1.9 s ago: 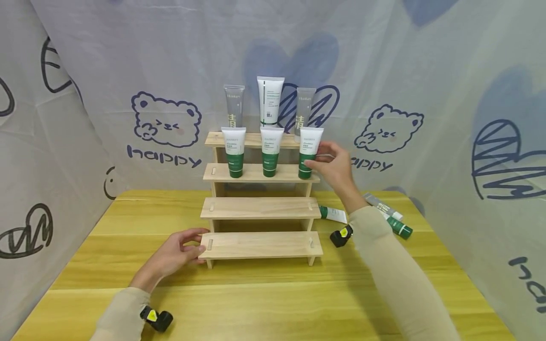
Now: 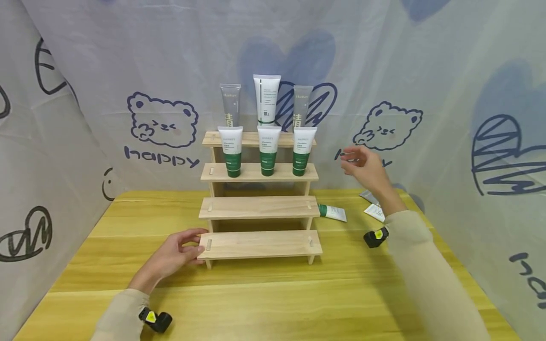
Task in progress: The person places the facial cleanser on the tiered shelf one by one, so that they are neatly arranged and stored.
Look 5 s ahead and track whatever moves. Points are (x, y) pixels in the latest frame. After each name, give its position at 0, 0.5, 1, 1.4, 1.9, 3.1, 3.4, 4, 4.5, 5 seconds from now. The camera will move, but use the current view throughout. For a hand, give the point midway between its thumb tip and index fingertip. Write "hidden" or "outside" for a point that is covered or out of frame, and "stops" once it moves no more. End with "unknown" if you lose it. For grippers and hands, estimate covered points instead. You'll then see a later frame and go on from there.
white and green cleanser tube: (376, 213) (376, 213) (376, 213) (376, 213) (387, 219) (378, 212) (373, 207) (361, 194) (345, 189) (330, 185)
right hand: (336, 158) (366, 181) (373, 196) (387, 206) (389, 218) (376, 215) (372, 209) (359, 198) (346, 192) (331, 189)

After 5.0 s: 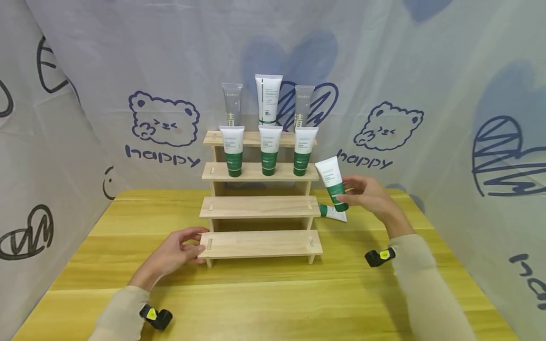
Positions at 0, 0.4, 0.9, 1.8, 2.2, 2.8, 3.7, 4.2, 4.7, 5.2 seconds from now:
white and green cleanser tube: (334, 184) (318, 183) (292, 184) (262, 188) (255, 190) stops
right hand: (332, 189) (317, 189) (293, 188) (262, 191) (257, 192) (254, 193) (253, 194) (262, 192) (306, 187) (330, 195)

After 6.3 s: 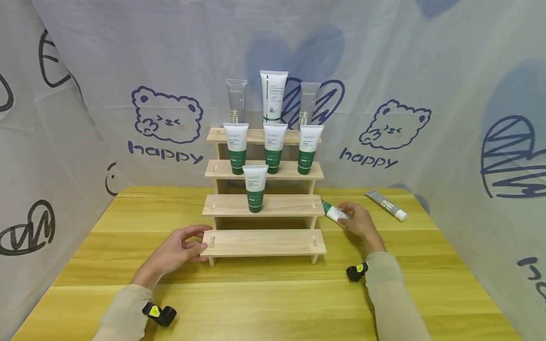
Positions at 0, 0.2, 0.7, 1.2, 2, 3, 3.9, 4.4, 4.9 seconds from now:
white and green cleanser tube: (335, 213) (335, 213) (340, 211) (347, 206) (343, 207) (353, 193) (327, 189) (314, 189) (306, 188)
right hand: (333, 210) (333, 212) (343, 208) (349, 196) (342, 196) (352, 180) (322, 175) (309, 174) (301, 174)

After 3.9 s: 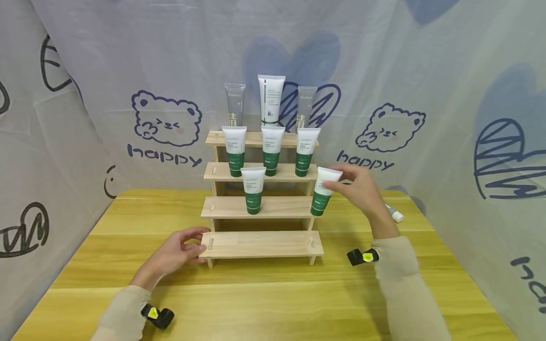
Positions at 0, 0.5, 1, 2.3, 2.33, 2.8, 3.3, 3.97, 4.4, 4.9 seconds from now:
white and green cleanser tube: (324, 190) (311, 190) (304, 190) (292, 189) stops
right hand: (320, 177) (307, 176) (298, 176) (288, 173) (288, 174) (287, 175) (287, 175) (333, 167) (355, 178) (379, 197)

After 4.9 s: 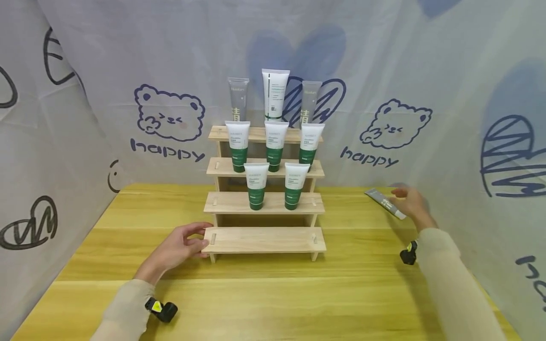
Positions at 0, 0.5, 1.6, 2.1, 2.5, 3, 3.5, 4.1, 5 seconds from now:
gray tube with white cap: (386, 204) (385, 204) (380, 207) (377, 202) (376, 192) (374, 181) (362, 181) (351, 187) (332, 200)
right hand: (383, 194) (389, 203) (377, 212) (376, 206) (375, 199) (371, 189) (359, 191) (344, 197) (324, 207)

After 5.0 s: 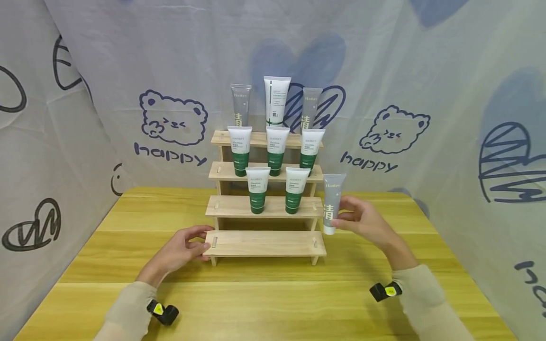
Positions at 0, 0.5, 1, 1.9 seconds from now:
gray tube with white cap: (332, 203) (308, 215) (287, 223) (274, 227)
right hand: (324, 211) (304, 222) (284, 228) (272, 230)

